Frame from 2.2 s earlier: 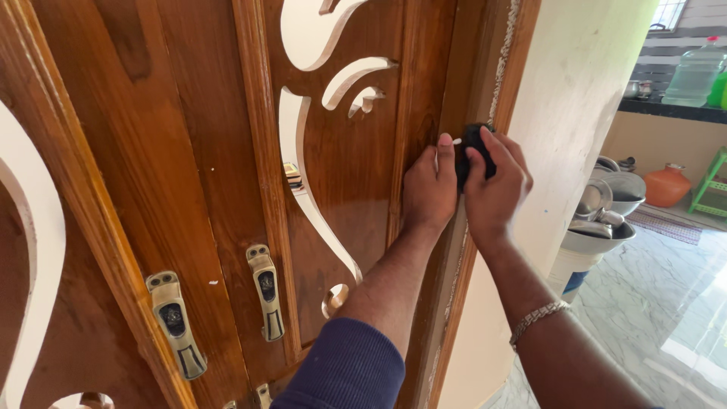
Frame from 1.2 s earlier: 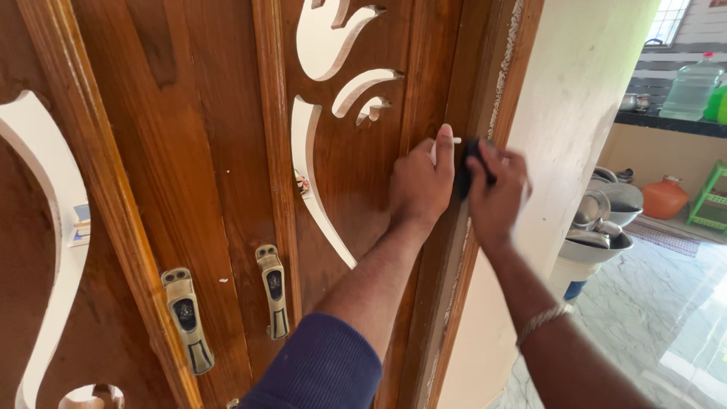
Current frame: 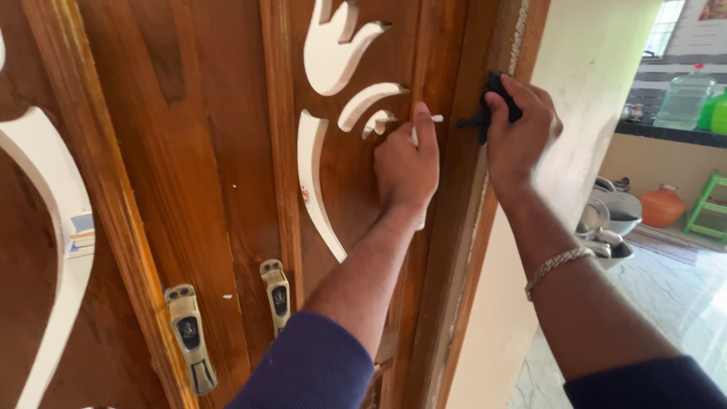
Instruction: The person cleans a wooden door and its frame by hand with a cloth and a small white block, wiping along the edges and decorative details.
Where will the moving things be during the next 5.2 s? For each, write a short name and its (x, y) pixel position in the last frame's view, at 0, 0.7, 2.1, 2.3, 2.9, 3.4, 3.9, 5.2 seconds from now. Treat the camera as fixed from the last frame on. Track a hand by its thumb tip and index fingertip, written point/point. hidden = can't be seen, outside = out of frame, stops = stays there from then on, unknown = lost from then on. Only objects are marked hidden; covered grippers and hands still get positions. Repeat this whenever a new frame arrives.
black cloth: (494, 105) (483, 132) (493, 213) (477, 211) (456, 208) (456, 207) (443, 249) (453, 226)
small white spray bottle: (418, 132) (422, 140) (449, 201) (422, 192) (417, 197) (416, 198) (412, 201) (411, 204)
left hand: (423, 107)/(431, 135) (429, 112)/(437, 146) (466, 198)/(455, 231) (434, 172)/(438, 205) (426, 178)/(431, 211) (426, 179)/(429, 214) (423, 179)/(428, 209) (422, 182)/(425, 215)
right hand: (494, 101)/(505, 87) (484, 131)/(490, 114) (509, 218)/(504, 190) (488, 200)/(492, 183) (456, 233)/(452, 225) (450, 226)/(446, 214) (448, 275)/(434, 254) (459, 241)/(457, 233)

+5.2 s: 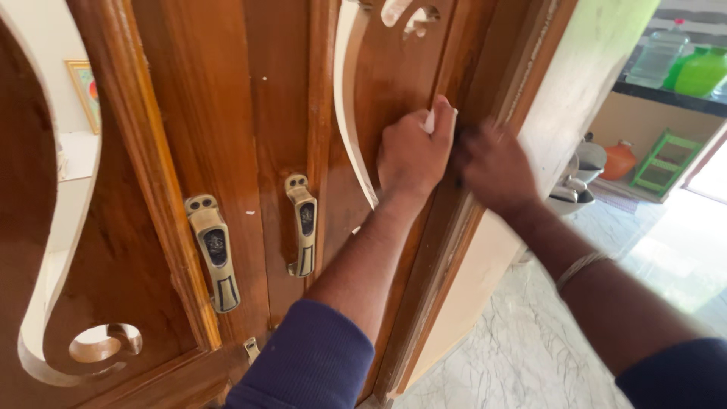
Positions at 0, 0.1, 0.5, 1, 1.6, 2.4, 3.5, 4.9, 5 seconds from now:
black cloth: (463, 151) (475, 107) (453, 173) (457, 160) (452, 170) (469, 116) (458, 163) (483, 223) (482, 224)
small white spray bottle: (431, 122) (432, 122) (432, 123) (430, 123) (431, 125) (433, 129) (432, 130) (459, 203) (458, 203)
left hand: (447, 97)/(442, 135) (448, 100)/(444, 136) (447, 99)/(441, 143) (447, 100)/(443, 138) (449, 102)/(442, 139) (450, 108)/(442, 143) (448, 110)/(440, 147) (477, 196)/(454, 224) (475, 199)/(462, 218)
right hand: (468, 167)/(466, 159) (475, 130)/(471, 114) (457, 182)/(459, 165) (460, 183)/(458, 170) (463, 192)/(465, 187) (470, 135)/(474, 126) (465, 173)/(471, 172) (493, 224)/(479, 207) (492, 224)/(478, 209)

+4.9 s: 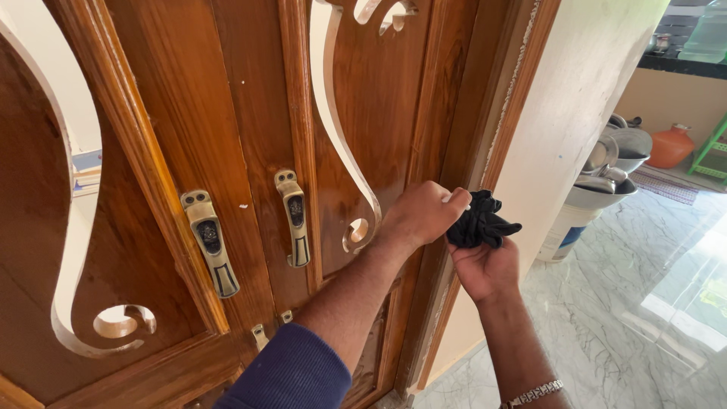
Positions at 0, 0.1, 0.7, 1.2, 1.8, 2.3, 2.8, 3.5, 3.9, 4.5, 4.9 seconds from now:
black cloth: (482, 222) (481, 223) (477, 230) (481, 230) (484, 230) (495, 198) (479, 197) (468, 201) (468, 212) (463, 216) (462, 203)
small white spray bottle: (450, 201) (449, 201) (443, 209) (447, 209) (451, 197) (452, 181) (457, 182) (433, 183) (430, 187) (425, 200) (420, 197)
left hand: (466, 194)/(447, 222) (464, 196)/(454, 216) (458, 205)/(445, 226) (464, 205)/(450, 230) (469, 190)/(450, 224) (468, 170)/(456, 200) (469, 169)/(445, 156) (447, 170)/(437, 194) (447, 173)/(438, 201) (440, 186)/(429, 212) (433, 181)/(433, 205)
right hand: (491, 222)/(477, 205) (491, 222)/(476, 207) (486, 228)/(469, 209) (492, 229)/(475, 210) (497, 230)/(485, 214) (496, 198)/(502, 184) (478, 201)/(487, 186) (469, 204)/(475, 180) (470, 217)/(478, 198) (469, 221)/(474, 203) (469, 208)/(475, 191)

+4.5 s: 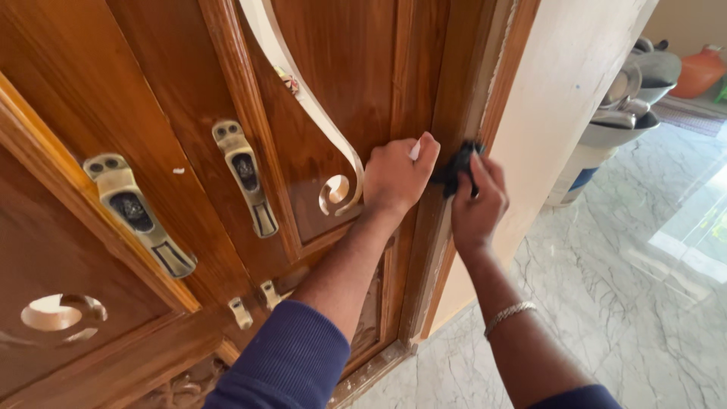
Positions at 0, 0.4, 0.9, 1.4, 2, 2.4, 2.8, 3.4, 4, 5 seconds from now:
black cloth: (460, 167) (460, 151) (459, 149) (458, 144) (449, 161) (454, 172) (454, 173) (434, 192) (437, 171) (442, 187)
small white spray bottle: (416, 150) (410, 148) (408, 149) (405, 148) (394, 140) (395, 142) (396, 142) (394, 144) (392, 145) (394, 121)
left hand: (433, 133)/(422, 164) (424, 127)/(425, 156) (422, 127)/(426, 146) (419, 129)/(424, 144) (409, 118)/(409, 146) (410, 120)/(409, 155) (411, 121)/(408, 152) (406, 122)/(412, 148) (405, 122)/(407, 149) (410, 98)/(413, 129)
right hand: (467, 172)/(473, 151) (467, 157)/(474, 136) (467, 152)/(473, 133) (462, 154)/(467, 135) (457, 168)/(459, 142) (464, 171)/(466, 152) (459, 178)/(464, 162) (440, 203)/(427, 180) (444, 182)/(433, 158) (457, 189)/(441, 167)

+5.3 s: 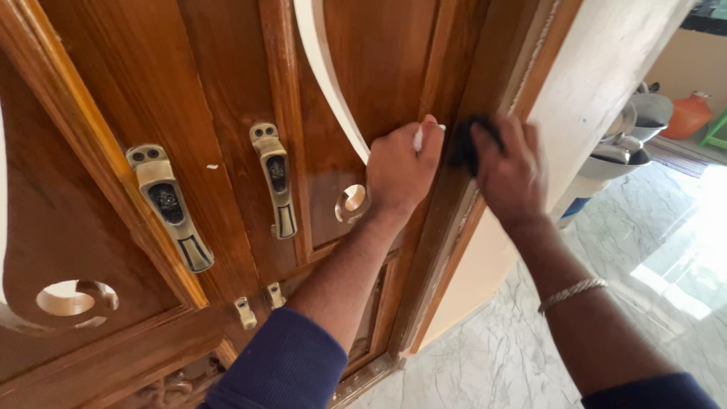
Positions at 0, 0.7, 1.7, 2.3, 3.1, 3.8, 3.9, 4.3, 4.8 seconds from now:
black cloth: (469, 142) (453, 137) (460, 119) (469, 121) (441, 207) (446, 201) (475, 166) (482, 164) (455, 218)
small white spray bottle: (418, 139) (418, 140) (418, 140) (420, 138) (418, 142) (421, 141) (420, 139) (419, 144) (425, 155)
left hand: (433, 119)/(431, 152) (433, 119)/(428, 147) (434, 122)/(430, 149) (434, 122)/(429, 154) (432, 123)/(429, 158) (435, 121)/(428, 156) (436, 121)/(430, 155) (435, 127)/(428, 163) (443, 142)/(432, 173)
right hand: (477, 152)/(473, 134) (454, 158)/(453, 142) (470, 145)/(470, 137) (474, 150)/(468, 140) (450, 224)/(440, 210) (463, 222)/(453, 214) (476, 187)/(472, 181) (486, 171)/(497, 151) (463, 218)/(460, 200)

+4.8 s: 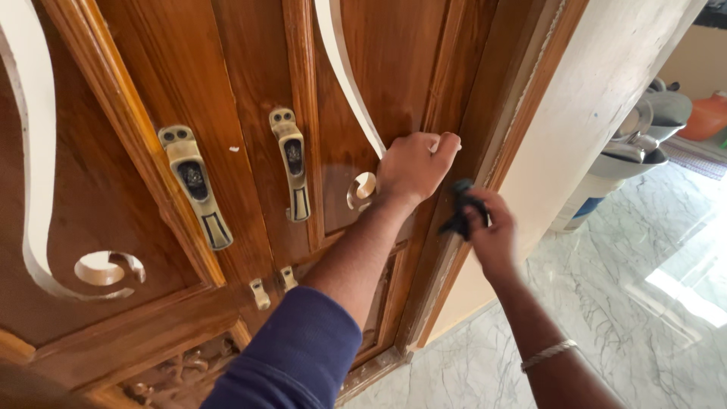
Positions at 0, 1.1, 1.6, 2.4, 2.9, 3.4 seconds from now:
black cloth: (465, 209) (467, 240) (470, 243) stops
small white spray bottle: (436, 145) (438, 217) (436, 214) (435, 214) (440, 217) (444, 222)
left hand: (455, 132)/(443, 163) (457, 214)/(448, 217) (451, 211)/(439, 219) (451, 209)/(438, 218) (456, 216)/(443, 222) (461, 219)/(450, 222)
right hand: (473, 209)/(470, 191) (475, 250)/(469, 229) (477, 253)/(471, 233) (490, 252)/(492, 225) (480, 252)/(483, 226) (482, 254)/(484, 225)

